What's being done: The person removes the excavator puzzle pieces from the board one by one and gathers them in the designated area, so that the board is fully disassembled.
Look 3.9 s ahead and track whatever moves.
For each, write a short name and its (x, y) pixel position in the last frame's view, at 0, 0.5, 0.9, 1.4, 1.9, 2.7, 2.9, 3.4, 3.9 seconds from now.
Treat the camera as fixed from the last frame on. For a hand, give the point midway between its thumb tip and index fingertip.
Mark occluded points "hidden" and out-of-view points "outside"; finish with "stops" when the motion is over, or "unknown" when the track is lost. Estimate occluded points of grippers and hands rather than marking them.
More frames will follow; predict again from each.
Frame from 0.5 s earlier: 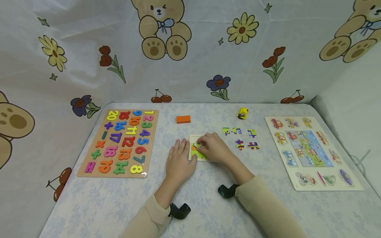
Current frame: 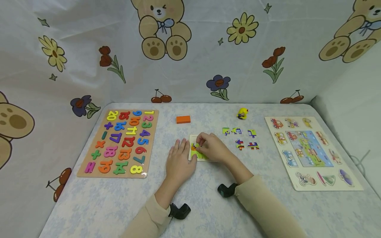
green and orange jigsaw piece: (195, 147) (204, 143) (221, 141) (227, 142) stops
right hand: (199, 147) (208, 143) (225, 141) (231, 142) (233, 142) (233, 139) (231, 138) (220, 144) (213, 153)

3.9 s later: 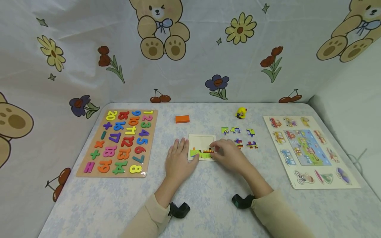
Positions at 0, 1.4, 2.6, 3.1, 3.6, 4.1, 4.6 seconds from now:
green corner jigsaw piece with red stripe: (208, 153) (209, 153) (209, 152) (213, 152) (240, 152) (257, 155) (258, 156)
right hand: (212, 152) (212, 154) (211, 152) (214, 151) (241, 151) (260, 153) (260, 155)

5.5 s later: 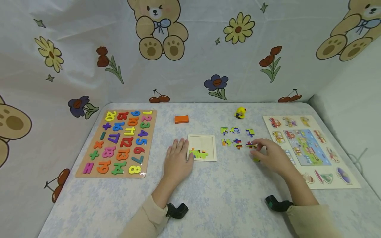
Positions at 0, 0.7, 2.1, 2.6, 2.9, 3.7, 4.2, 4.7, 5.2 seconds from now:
green edge jigsaw piece with dark top: (202, 155) (202, 155) (201, 154) (201, 154) (201, 154) (225, 153) (239, 156) stops
right hand: (253, 147) (235, 143) (205, 154) (205, 155) (205, 155) (230, 153) (246, 155) stops

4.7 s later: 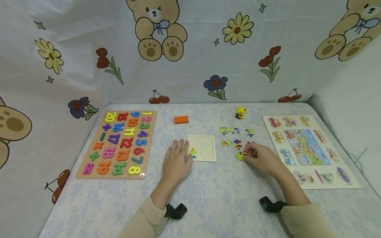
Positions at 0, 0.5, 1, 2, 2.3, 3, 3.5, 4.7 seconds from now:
green corner jigsaw piece with blue patch: (193, 153) (193, 153) (193, 153) (193, 153) (193, 153) (192, 154) (193, 153) (225, 149)
right hand: (247, 157) (246, 156) (246, 151) (227, 140) (213, 143) (196, 153) (195, 154) (226, 149)

